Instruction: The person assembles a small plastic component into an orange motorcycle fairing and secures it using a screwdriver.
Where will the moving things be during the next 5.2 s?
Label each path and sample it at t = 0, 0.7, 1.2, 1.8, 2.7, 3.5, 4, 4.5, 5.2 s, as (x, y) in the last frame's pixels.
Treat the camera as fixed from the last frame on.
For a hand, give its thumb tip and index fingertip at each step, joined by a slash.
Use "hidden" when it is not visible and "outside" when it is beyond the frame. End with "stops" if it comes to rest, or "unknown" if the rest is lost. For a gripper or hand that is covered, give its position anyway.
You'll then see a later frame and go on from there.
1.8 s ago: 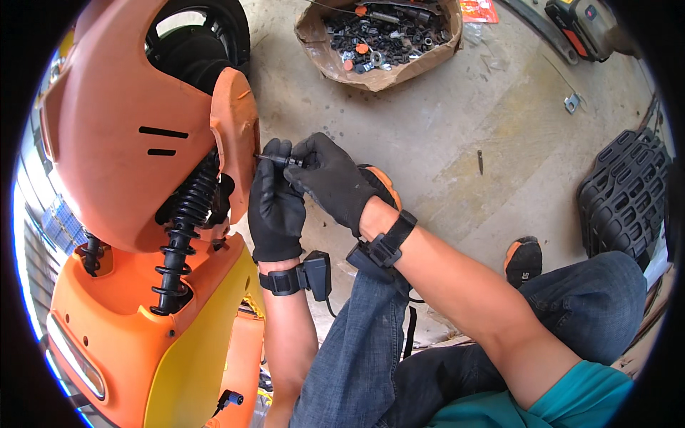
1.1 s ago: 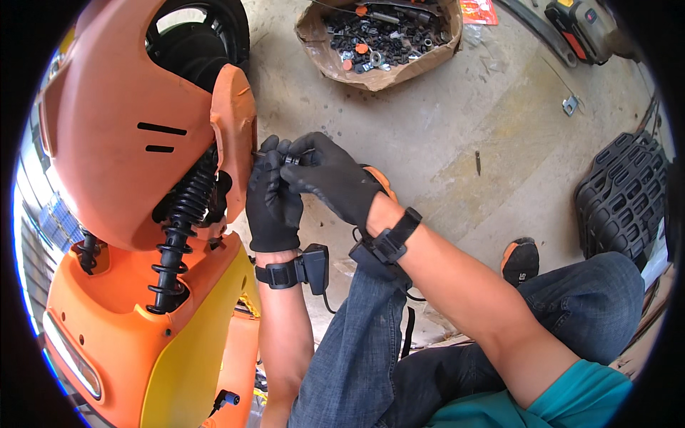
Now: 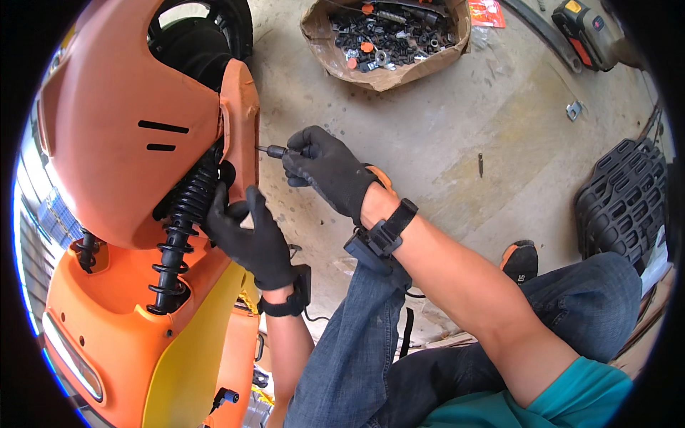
orange plastic fork cover: (240, 131) (300, 121) (310, 123) (307, 129) (312, 163) (300, 205) (317, 255) stops
screwdriver bit in black socket holder: (277, 152) (326, 149) (380, 137) (395, 147) (397, 147) hidden hidden hidden hidden
left hand: (255, 192)/(226, 186) (304, 172)/(277, 157) (337, 177)/(309, 158) (332, 173)/(315, 152) (305, 213)/(302, 180) (322, 250)/(313, 245) (295, 234)/(304, 220) (287, 208)/(293, 193) (251, 203)/(256, 183)
right hand: (285, 159)/(289, 149) (335, 156)/(335, 154) (385, 147)/(380, 140) (398, 156)/(408, 146) (405, 132)/(405, 121) (331, 177)/(328, 167) (307, 189)/(305, 178) (347, 176)/(340, 161) (342, 170)/(341, 171)

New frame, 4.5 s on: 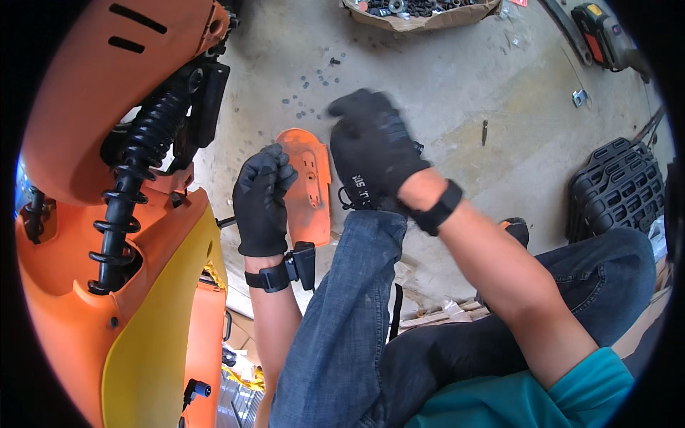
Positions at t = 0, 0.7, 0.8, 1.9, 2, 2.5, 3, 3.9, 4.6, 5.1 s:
screwdriver bit in black socket holder: hidden hidden (328, 121) (265, 153) (264, 152) (261, 152) (255, 150) (252, 153) (258, 153) (253, 149)
left hand: (265, 162)/(272, 147) (224, 155)/(231, 133) (223, 151)/(230, 130) (222, 153)/(239, 130) (226, 149)/(243, 130) (220, 147)/(235, 126) (220, 148)/(231, 127) (232, 148)/(253, 127) stops
right hand: (339, 127)/(333, 109) (337, 118)/(333, 121) (325, 133)/(323, 124) (265, 160)/(269, 152) (269, 162)/(274, 162) (272, 165)/(274, 155) (265, 162)/(272, 154) (262, 143)/(266, 171) (269, 169)/(270, 145) (259, 164)/(259, 143)

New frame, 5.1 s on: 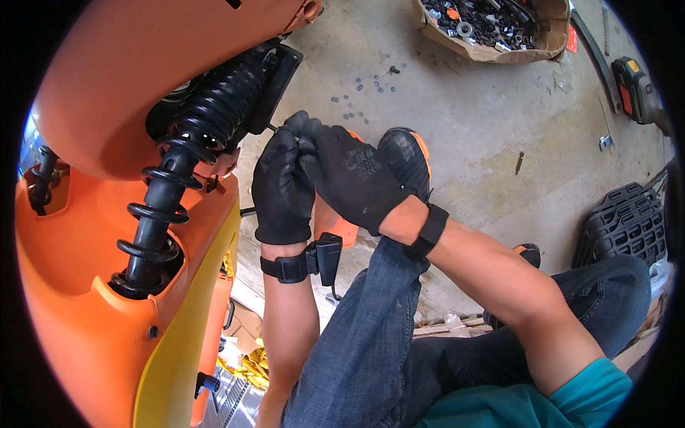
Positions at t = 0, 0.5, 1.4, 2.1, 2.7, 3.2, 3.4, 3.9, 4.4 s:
screwdriver bit in black socket holder: (303, 143) (296, 141) (294, 139) (292, 137) (300, 143) (307, 149) (304, 150) (289, 140) (303, 151)
left hand: (279, 137)/(299, 117) (285, 140)/(304, 117) (290, 142)/(306, 117) (282, 140)/(300, 117) (292, 142)/(304, 127) (269, 141)/(290, 127) (270, 139)/(288, 123) (265, 138)/(283, 121) (270, 143)/(287, 129)
right hand: (309, 160)/(310, 138) (302, 147)/(311, 171) (296, 157)/(298, 166) (301, 153)/(303, 141) (292, 153)/(306, 167) (307, 133)/(292, 160) (303, 129)/(293, 165) (294, 156)/(303, 144) (309, 131)/(298, 161)

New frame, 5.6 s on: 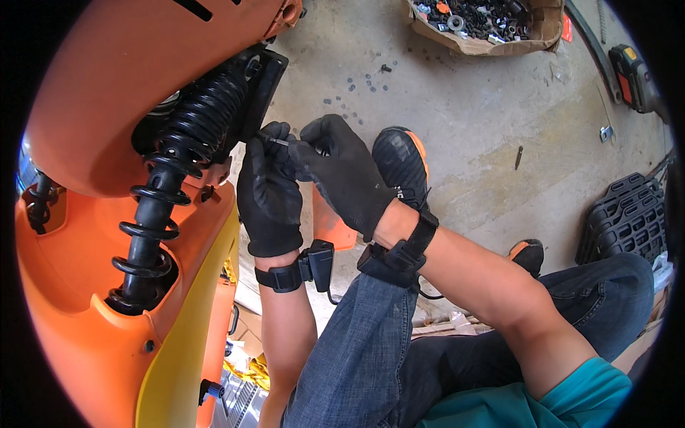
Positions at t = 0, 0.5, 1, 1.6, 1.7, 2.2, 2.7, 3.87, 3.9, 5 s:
orange plastic fork cover: (330, 219) (330, 219) (330, 219) (330, 219) (330, 219) (330, 219) (337, 184) (302, 105) (300, 101) (295, 70)
screwdriver bit in black socket holder: (285, 143) (284, 145) (353, 142) hidden hidden hidden hidden (490, 101) stops
left hand: (249, 147)/(269, 127) (263, 145)/(274, 127) (333, 142)/(344, 126) (385, 151)/(386, 131) (388, 153)/(390, 132) (367, 156)/(358, 123) (369, 215)/(343, 202) (297, 175)/(257, 145) (298, 173)/(257, 143) (281, 161)/(230, 141)
right hand: (296, 147)/(304, 143) (290, 156)/(300, 148) (357, 134)/(354, 139) (400, 149)/(387, 151) (403, 150)/(390, 152) (411, 148)/(402, 144) (466, 97)/(464, 86) (324, 120)/(354, 70) (319, 117)/(351, 68) (289, 93)/(302, 40)

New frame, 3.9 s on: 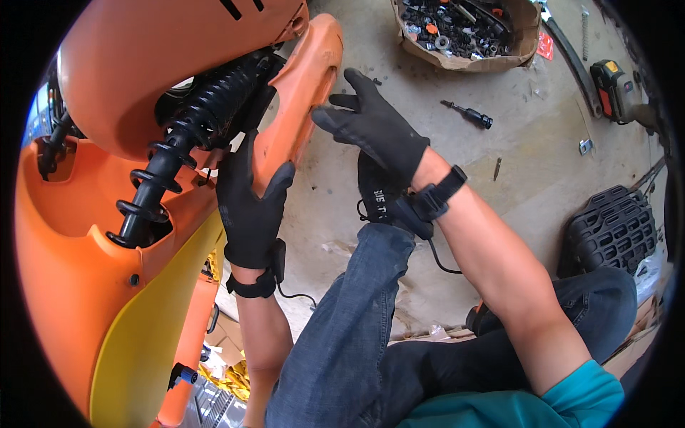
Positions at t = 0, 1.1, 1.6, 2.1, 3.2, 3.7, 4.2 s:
orange plastic fork cover: (299, 102) (300, 68) (296, 62) (292, 65) (287, 64) (292, 58) (295, 52)
left hand: (290, 166)/(256, 136) (275, 155)/(233, 129) (271, 163)/(221, 137) (282, 179)/(260, 157) (266, 178)/(246, 167) (268, 168)/(227, 152) (270, 131)/(225, 105)
right hand: (313, 117)/(346, 79) (291, 90)/(306, 49) (282, 87)/(301, 44) unknown

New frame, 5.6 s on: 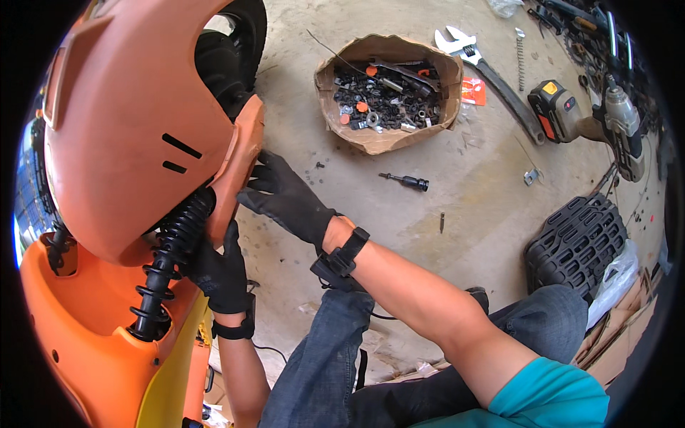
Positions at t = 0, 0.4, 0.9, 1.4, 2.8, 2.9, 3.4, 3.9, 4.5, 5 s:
orange plastic fork cover: (237, 166) (234, 166) (235, 165) (231, 165) (236, 164) (240, 168) (284, 216) (287, 225) (273, 236) (273, 236)
screwdriver bit in black socket holder: (408, 181) (408, 181) (402, 178) (403, 179) (385, 190) (384, 177) (377, 178) (376, 180) (352, 222) (329, 246)
left hand: (228, 220)/(193, 212) (228, 220)/(191, 209) (229, 216)/(191, 206) (228, 216)/(195, 206) (232, 214)/(197, 203) (234, 217)/(201, 206) (288, 256)/(261, 236) (282, 248)/(260, 231) (339, 246)/(347, 228) (322, 255)/(330, 245)
right hand: (242, 195)/(254, 156) (314, 196)/(320, 180) (401, 179)/(404, 162) (413, 179)/(414, 173) (392, 195)/(393, 186) (390, 188)/(390, 176) (385, 171)/(377, 163) (380, 184)/(382, 178) (348, 233)/(359, 221) (327, 255)/(333, 235)

